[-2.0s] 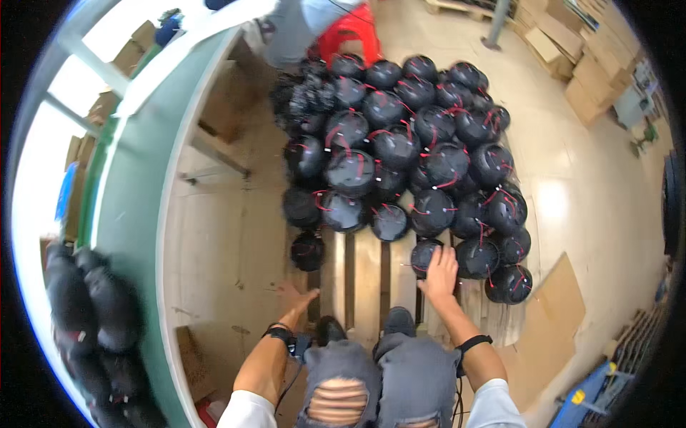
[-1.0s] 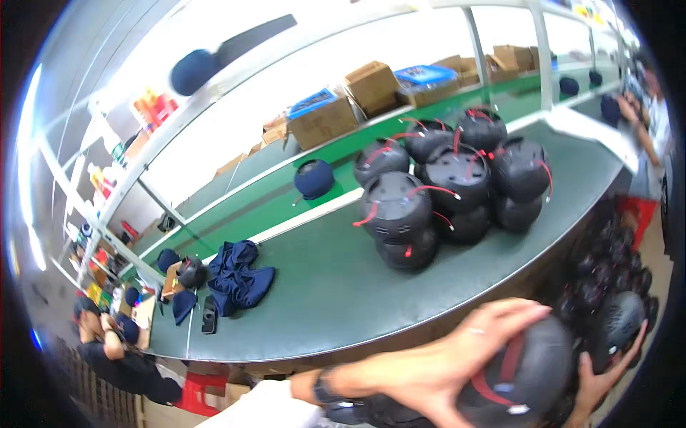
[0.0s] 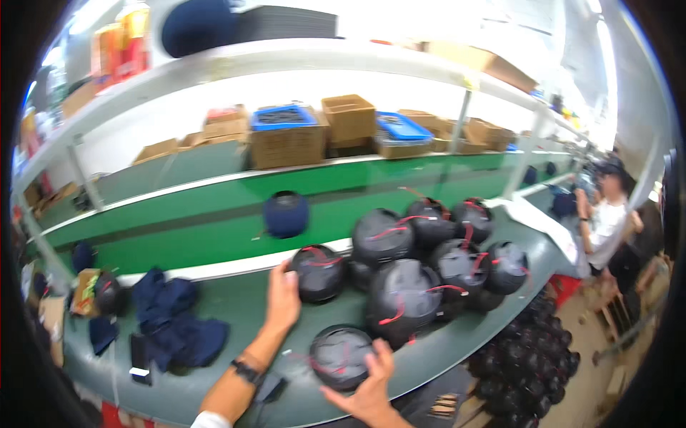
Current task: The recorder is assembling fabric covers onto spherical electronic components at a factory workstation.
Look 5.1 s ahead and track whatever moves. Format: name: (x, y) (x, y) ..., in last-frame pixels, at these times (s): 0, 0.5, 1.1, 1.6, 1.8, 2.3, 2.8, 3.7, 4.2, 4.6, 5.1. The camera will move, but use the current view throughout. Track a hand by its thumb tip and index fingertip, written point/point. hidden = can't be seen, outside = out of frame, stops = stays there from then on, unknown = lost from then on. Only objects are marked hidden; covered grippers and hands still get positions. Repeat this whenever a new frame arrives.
black spherical shell with red wires: (342, 357) (331, 351) (321, 392) (333, 383) (330, 365) (314, 369) (279, 369) (291, 385) stops
navy fabric cover: (198, 340) (198, 340) (198, 340) (198, 340) (198, 340) (198, 340) (198, 340) (198, 340) (208, 326) (274, 425) (365, 408)
left hand: (291, 275)/(286, 261) (269, 272)/(280, 268) outside/(304, 405) (327, 424)/(321, 356) (333, 403)/(308, 341) (281, 393)/(305, 377) (297, 418)/(245, 385) (289, 407)/(252, 343) (210, 325)/(203, 319) (257, 406)/(246, 391) outside
right hand: (321, 390)/(369, 353) (321, 389)/(350, 355) (317, 412)/(349, 371) (347, 404)/(365, 339) (350, 365)/(366, 329) (322, 398)/(338, 323) (302, 405)/(304, 330) (324, 380)/(331, 335) (366, 407)/(365, 364) outside/(299, 376) (346, 378)/(373, 379)

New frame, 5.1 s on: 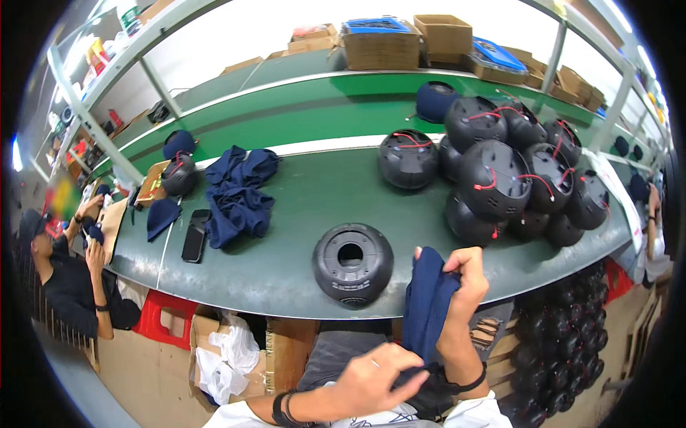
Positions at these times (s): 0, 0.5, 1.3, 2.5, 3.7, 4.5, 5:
black spherical shell with red wires: (353, 263) (353, 263) (353, 263) (353, 263) (353, 263) (353, 263) (359, 281)
navy fabric cover: (427, 305) (417, 312) (446, 345) (406, 406) (367, 337) (358, 322) (357, 337)
left hand: (417, 369)/(408, 354) (377, 344)/(384, 335) (392, 369)/(399, 363) (399, 403)/(423, 387) (337, 348)/(340, 340) (333, 305)/(324, 293) (337, 322)/(327, 309)
right hand: (417, 263)/(445, 269) (443, 295)/(451, 285) (434, 356)/(447, 343) (427, 390)/(413, 395) (400, 353)/(395, 345) (383, 309)/(389, 292) (379, 327)/(403, 313)

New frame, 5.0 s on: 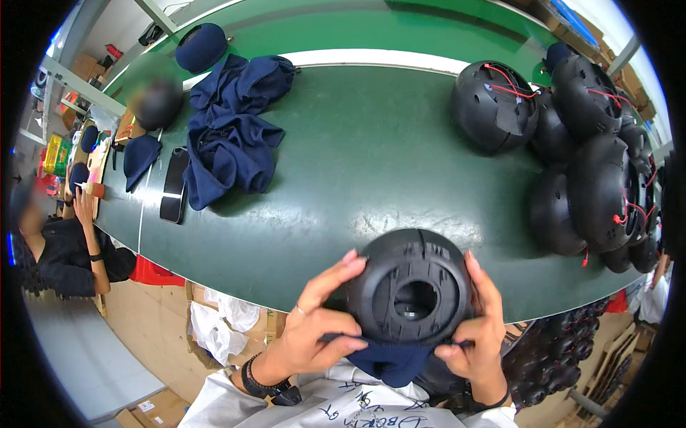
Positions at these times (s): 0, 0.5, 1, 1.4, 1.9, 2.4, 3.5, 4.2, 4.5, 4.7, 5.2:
black spherical shell with red wires: (411, 289) (411, 323) (411, 323) (411, 323) (416, 311) (418, 300) (422, 287) (420, 292) (416, 297) (420, 328) (423, 319)
navy fabric cover: (393, 360) (388, 386) (394, 364) (398, 372) (397, 373) (407, 354) (413, 343) (416, 341) (416, 340) (418, 334) (421, 310)
left hand: (370, 343)/(358, 324) (360, 397)/(353, 386) (360, 378)/(353, 369) (369, 369)/(358, 354) (374, 344)/(357, 332) (367, 323)/(345, 309) (371, 311)/(355, 303) (363, 300)/(356, 300) (363, 302)/(358, 300) (373, 307)/(368, 301) (357, 315)/(386, 270)
right hand: (424, 353)/(454, 331) (414, 400)/(442, 392) (412, 380)/(437, 372) (419, 373)/(450, 363) (443, 368)/(471, 339) (472, 347)/(487, 330) (474, 340)/(480, 319) (475, 299)/(474, 311) (465, 283)/(471, 304) (455, 281)/(474, 295) (489, 347)/(469, 279)

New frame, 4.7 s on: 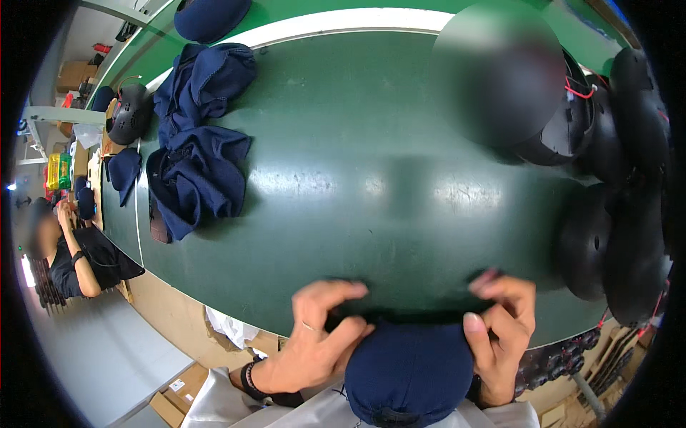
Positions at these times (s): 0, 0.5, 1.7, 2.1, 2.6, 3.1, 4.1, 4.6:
black spherical shell with red wires: (408, 370) (405, 369) (410, 353) (412, 346) (410, 350) (413, 338) (407, 357) (410, 356)
navy fabric cover: (408, 370) (402, 378) (403, 391) (405, 376) (403, 382) (410, 365) (402, 392) (406, 380)
left hand: (367, 333)/(360, 331) (330, 384)/(370, 327) (358, 380)/(390, 319) (366, 372)/(389, 312) (373, 390)/(386, 323) (412, 385)/(380, 336) (355, 411)/(368, 324) (372, 408)/(371, 336)
right hand: (458, 316)/(477, 330) (461, 424)/(468, 337) (466, 393)/(418, 338) (463, 359)/(424, 303) (436, 386)/(429, 316) (399, 386)/(456, 335) (455, 407)/(463, 325) (429, 412)/(451, 334)

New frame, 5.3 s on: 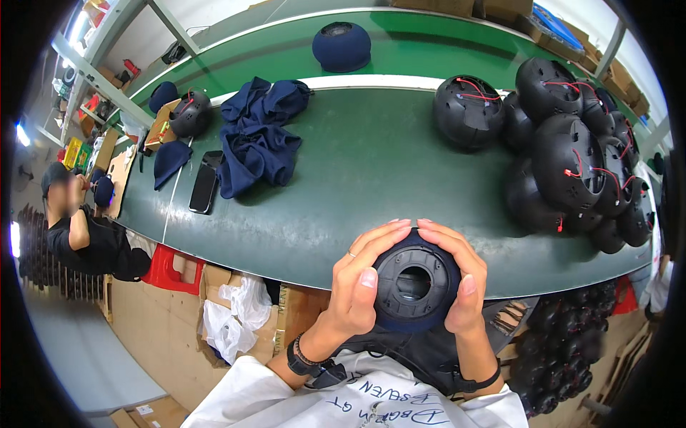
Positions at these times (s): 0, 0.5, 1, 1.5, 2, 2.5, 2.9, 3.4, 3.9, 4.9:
black spherical shell with red wires: (413, 280) (415, 270) (412, 275) (414, 275) (412, 277) (420, 276) (421, 284) (415, 288) (274, 340) (147, 177)
navy fabric cover: (413, 282) (415, 272) (412, 277) (414, 275) (412, 276) (419, 276) (418, 283) (412, 288) (284, 343) (147, 177)
left hand: (375, 271)/(403, 229) (388, 271)/(410, 227) (387, 269)/(406, 230) (406, 336)/(391, 234) (409, 339)/(390, 242) (387, 269)/(403, 231) (378, 258)/(396, 220) (368, 262)/(384, 221) (312, 322)/(315, 242) (160, 180)/(126, 194)
right hand: (468, 279)/(427, 231) (430, 298)/(432, 235) (426, 292)/(428, 236) (411, 328)/(448, 241) (400, 335)/(445, 244) (460, 281)/(434, 236) (424, 272)/(421, 229) (411, 262)/(411, 226) (370, 331)/(376, 353) (468, 276)/(492, 245)

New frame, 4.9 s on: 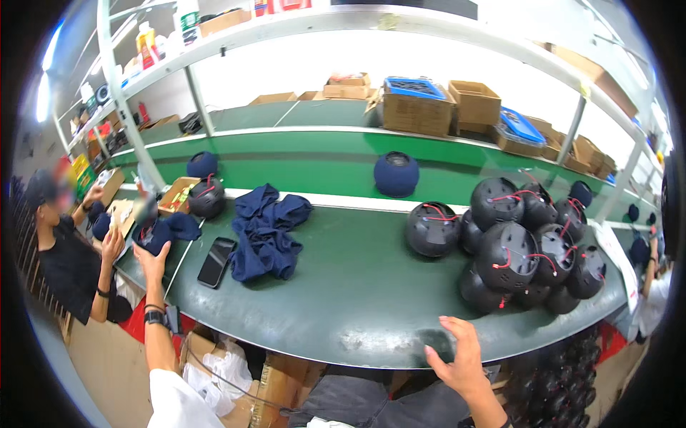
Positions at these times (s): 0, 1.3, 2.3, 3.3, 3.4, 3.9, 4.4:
black spherical shell with red wires: (507, 256) (371, 323) (376, 336) (381, 339) stops
navy fabric cover: (264, 253) (264, 253) (264, 253) (348, 386) (350, 380) (429, 354) (456, 353)
left hand: (165, 244)/(131, 242) (378, 368)/(335, 309) (324, 303)/(323, 277) (331, 340)/(326, 333) (335, 330)/(332, 325) (424, 410)/(407, 399) (421, 389)/(414, 377)
right hand: (430, 350)/(447, 324) (409, 341)/(418, 314) (365, 377)/(398, 331) outside/(382, 381) outside/(381, 376) (463, 350)/(487, 361) (476, 357)/(500, 358)

